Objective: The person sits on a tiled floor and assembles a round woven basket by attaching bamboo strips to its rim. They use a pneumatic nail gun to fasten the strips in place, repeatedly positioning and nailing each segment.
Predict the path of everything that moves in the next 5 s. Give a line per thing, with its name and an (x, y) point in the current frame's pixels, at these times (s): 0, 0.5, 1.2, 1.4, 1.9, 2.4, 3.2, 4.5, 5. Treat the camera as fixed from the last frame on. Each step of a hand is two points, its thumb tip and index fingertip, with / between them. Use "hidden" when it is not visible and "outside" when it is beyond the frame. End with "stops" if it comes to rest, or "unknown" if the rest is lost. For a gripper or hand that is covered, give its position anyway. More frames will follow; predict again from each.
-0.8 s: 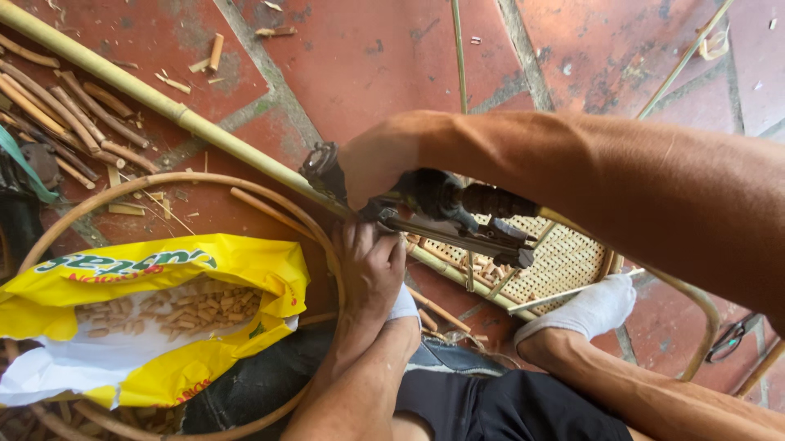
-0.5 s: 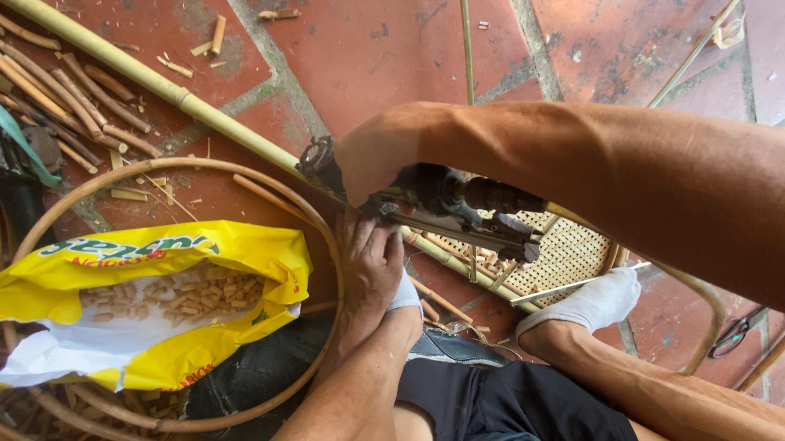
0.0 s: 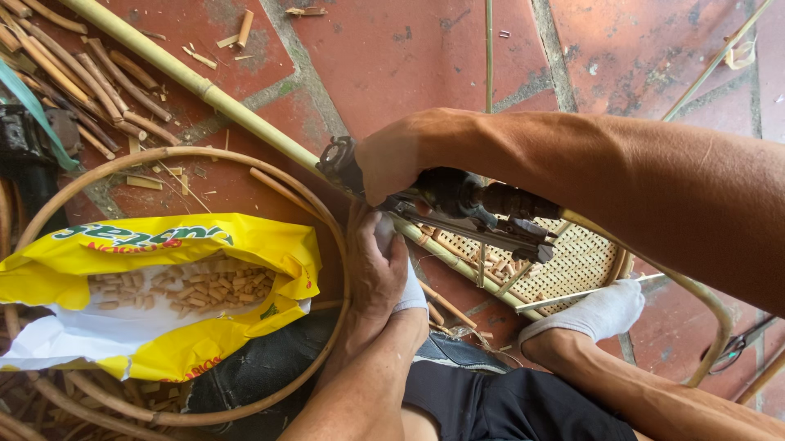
black pneumatic nail gun: (438, 197) (435, 197) (459, 197) (565, 139) outside outside (624, 432) stops
left hand: (397, 235)/(377, 211) (394, 234)/(376, 213) (394, 232)/(380, 211) (389, 231)/(390, 213) (394, 293)/(409, 274) (481, 286)/(490, 273) (539, 262)/(558, 236) (540, 255)/(590, 219) (538, 228)/(543, 226)
right hand: (378, 202)/(392, 196) (378, 204)/(395, 200) (387, 194)/(409, 190) (586, 193)/(593, 110) (783, 424)/outside (684, 427)/(702, 415) (547, 292)/(539, 280) (528, 294)/(533, 292) (569, 253)/(567, 249)

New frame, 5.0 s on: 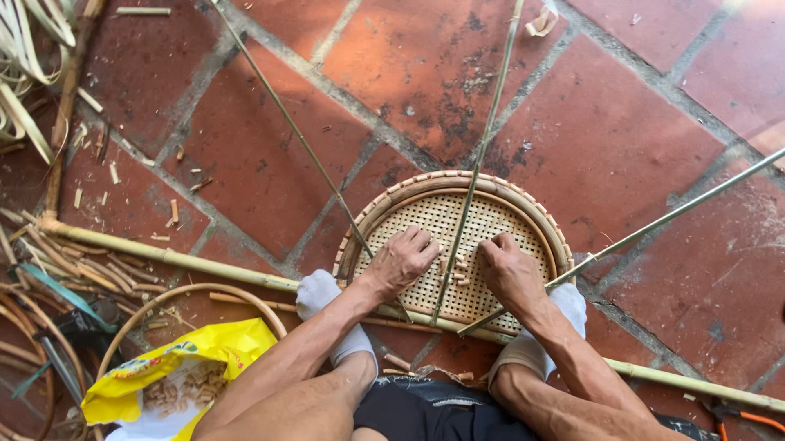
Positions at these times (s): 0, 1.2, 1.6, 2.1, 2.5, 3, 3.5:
handful of small rattan pieces: (454, 267) (429, 252) (397, 237) (375, 256) (345, 256) (353, 273) (366, 286)
left hand: (426, 251)/(431, 246) (405, 247)/(400, 245) (396, 224)/(399, 226) (373, 212)/(393, 226) (329, 222)/(347, 232) (344, 238)/(362, 250) (365, 257)/(387, 271)
right hand: (483, 254)/(482, 251) (437, 266)/(443, 257) (457, 263)/(460, 260) (367, 245)/(364, 239) (419, 243)/(416, 230) (382, 245)/(381, 221) (371, 288)/(360, 271)

